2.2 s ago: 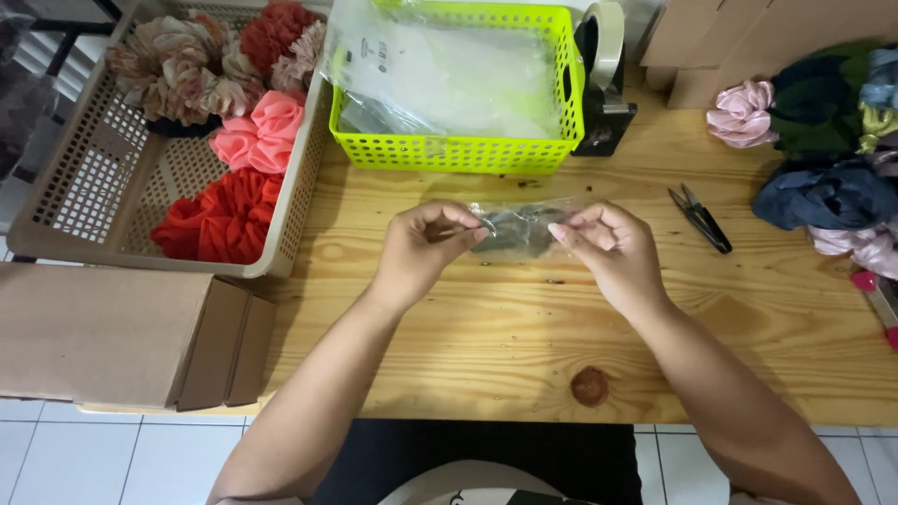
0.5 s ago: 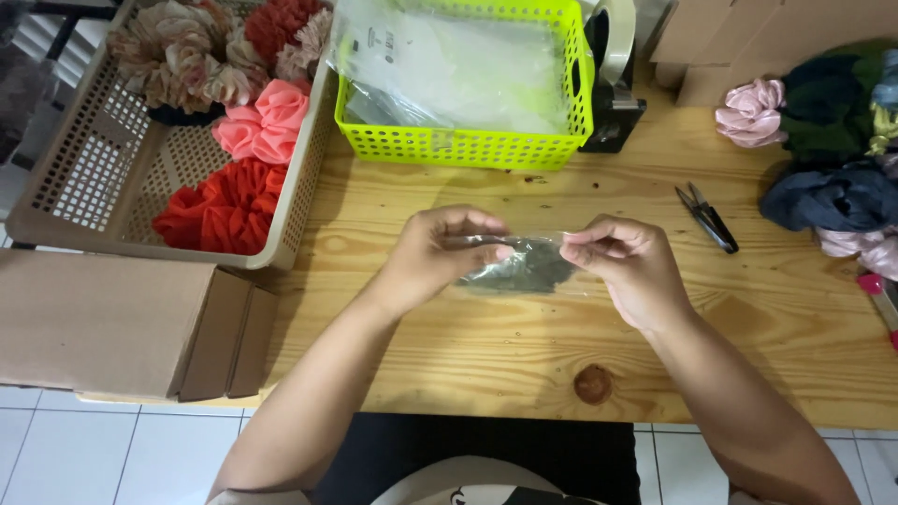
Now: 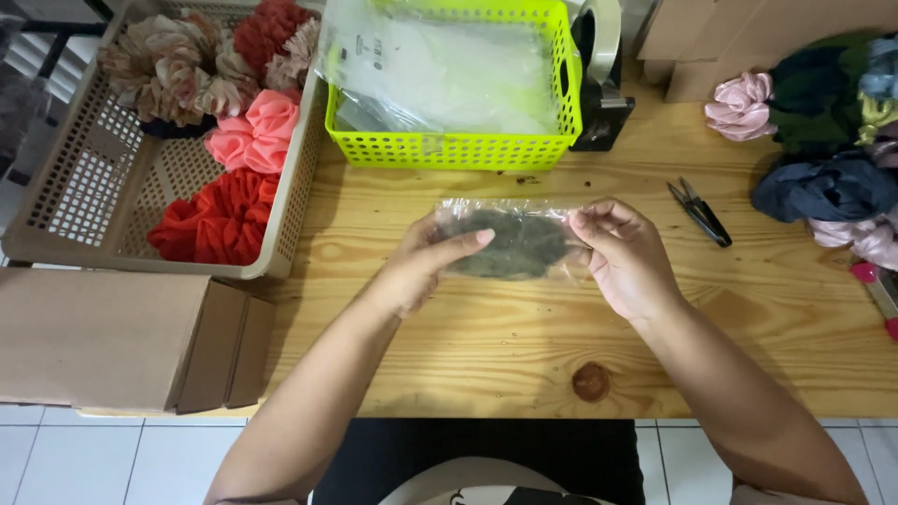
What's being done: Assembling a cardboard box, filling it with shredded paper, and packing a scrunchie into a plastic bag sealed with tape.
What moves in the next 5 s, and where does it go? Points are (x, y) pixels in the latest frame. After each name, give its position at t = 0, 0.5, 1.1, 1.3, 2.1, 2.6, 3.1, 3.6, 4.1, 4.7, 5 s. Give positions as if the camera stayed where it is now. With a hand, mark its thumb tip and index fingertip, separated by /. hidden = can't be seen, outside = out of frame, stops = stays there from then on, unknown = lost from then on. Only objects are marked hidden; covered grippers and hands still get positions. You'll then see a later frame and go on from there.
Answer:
clear plastic bag with dark green scrunchie: (511, 241) (493, 215) (494, 234) (483, 233) (463, 199) (466, 201) (467, 203) (475, 206) (479, 209) stops
strip of clear tape: hidden hidden hidden hidden hidden hidden (611, 90) (613, 100) (613, 111) stops
left hand: (500, 232)/(495, 209) (465, 205)/(453, 200) (492, 242)/(479, 215) (495, 239)/(483, 213) (460, 213)/(454, 193) (462, 215)/(456, 188) (465, 218)/(459, 195) (470, 220)/(464, 203) (475, 222)/(469, 206) stops
right hand: (574, 221)/(578, 218) (618, 141)/(626, 139) (505, 233)/(514, 205) (519, 222)/(525, 189) (611, 85)/(622, 92) (617, 69)/(641, 84) (622, 86)/(647, 68) (633, 105)/(654, 100) (617, 121)/(645, 114) stops

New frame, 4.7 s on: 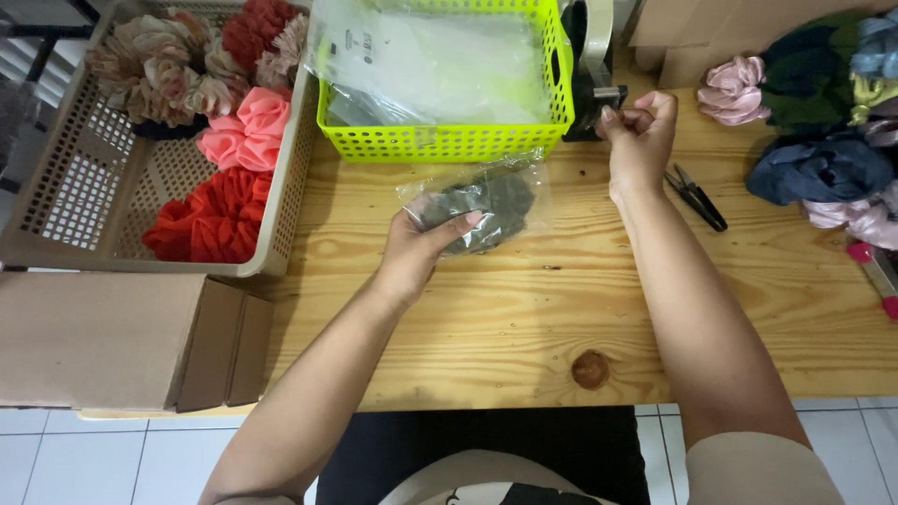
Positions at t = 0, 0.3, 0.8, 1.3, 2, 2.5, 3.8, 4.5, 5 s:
clear plastic bag with dark green scrunchie: (476, 208) (473, 208) (472, 210) (478, 215) (490, 234) (493, 239) (507, 250) (513, 251) (511, 236)
strip of clear tape: (606, 104) (605, 104) (603, 108) (607, 128) (511, 207) (504, 216) (507, 225) hidden hidden
left hand: (475, 217)/(464, 203) (476, 217)/(464, 203) (479, 217)/(466, 202) (483, 226)/(469, 209) (502, 245)/(488, 217) (504, 251)/(488, 223) (516, 264)/(499, 218) (509, 269)/(495, 232) (476, 215)/(485, 219)
right hand: (610, 112)/(639, 107) (607, 112)/(634, 107) (602, 111)/(621, 106) (609, 121)/(632, 105) (511, 223)/(510, 192) (511, 225)/(505, 197) (512, 224)/(516, 222) (554, 193)/(557, 187) (524, 199)/(530, 192)

